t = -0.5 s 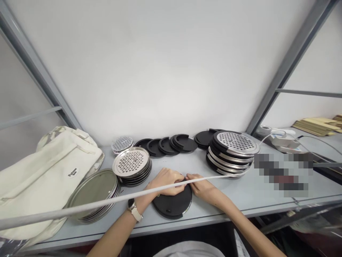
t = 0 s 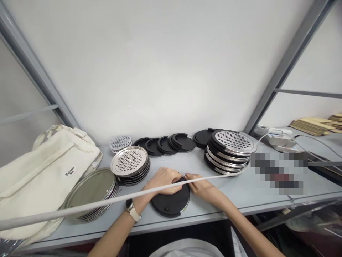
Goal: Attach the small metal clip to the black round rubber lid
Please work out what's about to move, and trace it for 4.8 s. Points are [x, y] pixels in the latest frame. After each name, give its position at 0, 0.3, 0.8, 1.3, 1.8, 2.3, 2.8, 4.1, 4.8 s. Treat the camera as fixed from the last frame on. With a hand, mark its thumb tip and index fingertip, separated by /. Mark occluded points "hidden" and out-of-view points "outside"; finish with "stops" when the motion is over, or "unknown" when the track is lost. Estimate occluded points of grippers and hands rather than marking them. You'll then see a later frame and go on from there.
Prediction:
left hand: [181, 183]/[176, 184] [182, 182]/[185, 171] [182, 182]/[186, 173] [183, 181]/[189, 177] [183, 181]/[188, 178] [183, 181]/[189, 178] [183, 180]/[189, 180] [184, 180]/[188, 173] [183, 180]/[186, 175]

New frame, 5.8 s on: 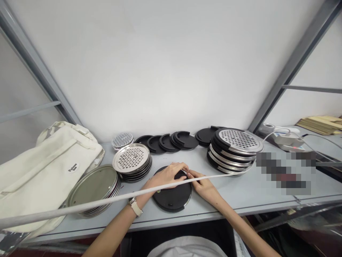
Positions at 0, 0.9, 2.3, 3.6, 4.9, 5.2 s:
small metal clip: [187, 172] [187, 173] [186, 172] [185, 162] stops
left hand: [184, 178]/[189, 173] [185, 178]/[189, 173] [185, 178]/[189, 172] [184, 164]/[185, 162] [184, 164]/[187, 159] [184, 165]/[187, 160]
right hand: [188, 173]/[184, 178] [187, 173]/[187, 181] [188, 175]/[186, 181] [186, 162]/[191, 171] stops

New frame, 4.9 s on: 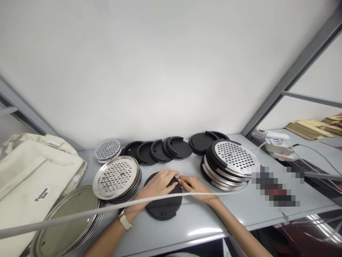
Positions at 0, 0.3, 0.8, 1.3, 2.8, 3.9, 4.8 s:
left hand: [176, 183]/[180, 176] [176, 183]/[179, 177] [179, 186]/[183, 178] [183, 183]/[185, 176] [182, 185]/[179, 184] stops
right hand: [179, 179]/[182, 189] [179, 180]/[183, 189] [179, 180]/[178, 185] [183, 177]/[182, 181] [183, 177]/[186, 185] [183, 177]/[188, 185] [183, 176]/[188, 183]

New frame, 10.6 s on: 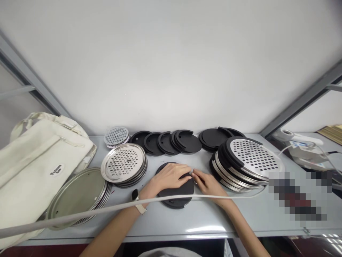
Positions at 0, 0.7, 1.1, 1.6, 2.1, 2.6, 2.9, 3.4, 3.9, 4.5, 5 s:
left hand: [191, 177]/[189, 176] [191, 178]/[192, 173] [191, 178]/[194, 171] stops
right hand: [193, 175]/[190, 179] [194, 175]/[187, 175] [194, 174]/[188, 175] [193, 174]/[187, 173] [193, 175]/[189, 175] [193, 175]/[187, 173] [194, 175]/[188, 175] [195, 177]/[190, 176] stops

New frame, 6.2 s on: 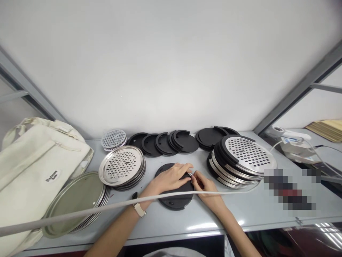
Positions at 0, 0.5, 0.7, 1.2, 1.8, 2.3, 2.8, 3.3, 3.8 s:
right hand: [192, 178]/[196, 185] [192, 177]/[191, 181] [192, 177]/[193, 182] [193, 175]/[195, 181] [193, 178]/[194, 183] [195, 179]/[193, 182] [193, 178]/[193, 182] [193, 175]/[190, 179] [192, 176]/[188, 177]

